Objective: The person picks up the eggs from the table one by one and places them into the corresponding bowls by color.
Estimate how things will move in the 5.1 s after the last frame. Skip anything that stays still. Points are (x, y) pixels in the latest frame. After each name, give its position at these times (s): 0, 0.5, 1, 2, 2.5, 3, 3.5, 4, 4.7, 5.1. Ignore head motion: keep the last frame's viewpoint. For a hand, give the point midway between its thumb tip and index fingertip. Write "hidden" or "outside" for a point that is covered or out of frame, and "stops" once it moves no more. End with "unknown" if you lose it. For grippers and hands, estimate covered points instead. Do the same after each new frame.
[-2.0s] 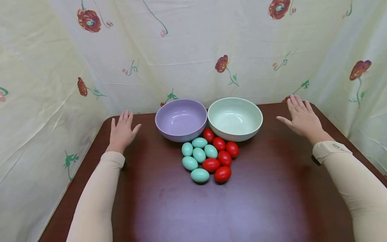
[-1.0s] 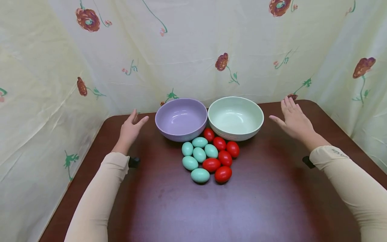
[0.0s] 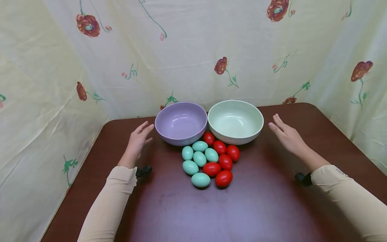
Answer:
left hand: (147, 123) (150, 124) (152, 124) (156, 125) stops
right hand: (272, 119) (269, 127) (259, 139) (250, 145) (244, 146) (240, 148) (238, 149) (235, 150) stops

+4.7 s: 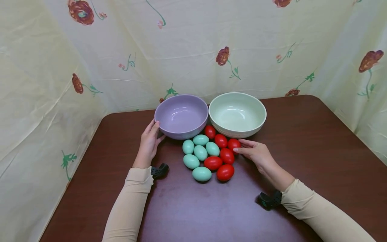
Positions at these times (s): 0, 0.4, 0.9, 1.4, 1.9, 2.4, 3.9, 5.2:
red egg: (235, 147) (235, 146) (236, 146) (239, 146) (238, 144) (236, 138) (236, 123) (232, 108)
right hand: (236, 144) (235, 143) (238, 144) (240, 142) (240, 140) (239, 135) (238, 119) (232, 104)

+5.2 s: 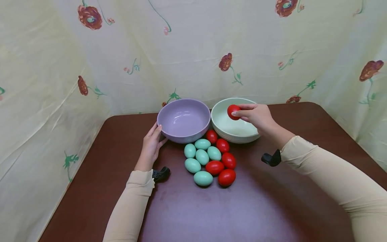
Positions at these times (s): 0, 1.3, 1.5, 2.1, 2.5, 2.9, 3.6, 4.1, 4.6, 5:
red egg: (234, 112) (225, 120) (226, 121) (226, 123) (226, 125) (226, 126) (225, 127) (225, 128) (225, 128) (228, 130)
right hand: (234, 109) (226, 116) (227, 117) (226, 120) (225, 122) (225, 124) (225, 126) (225, 126) (225, 124) (228, 118)

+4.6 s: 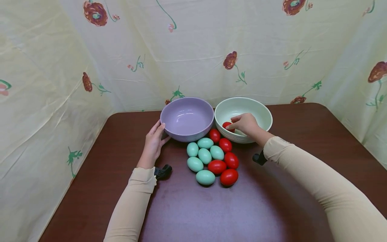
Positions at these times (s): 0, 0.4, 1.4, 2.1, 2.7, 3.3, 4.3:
right hand: (229, 123) (232, 117) (238, 132) (241, 142) (239, 149) (237, 153) (233, 157)

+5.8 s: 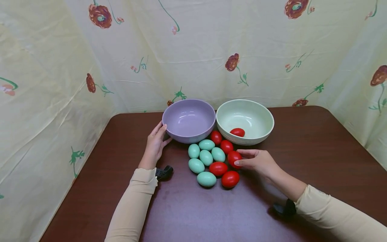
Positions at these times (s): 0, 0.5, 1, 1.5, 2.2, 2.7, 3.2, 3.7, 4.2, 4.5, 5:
red egg: (235, 159) (238, 152) (240, 143) (240, 133) (237, 121) (236, 117) (236, 114) (235, 113) (234, 114) (234, 116) (231, 120)
right hand: (235, 155) (239, 148) (240, 139) (241, 130) (238, 118) (236, 114) (237, 111) (235, 110) (235, 111) (234, 113) (231, 117)

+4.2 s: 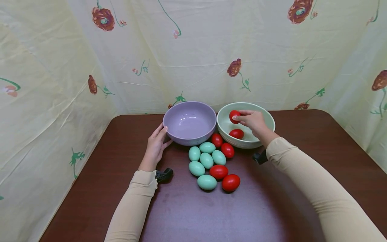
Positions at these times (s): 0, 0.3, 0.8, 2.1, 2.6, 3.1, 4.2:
red egg: (235, 117) (235, 119) (232, 123) (232, 127) stops
right hand: (236, 114) (235, 116) (232, 120) (231, 124) (233, 118) (233, 130) (233, 162)

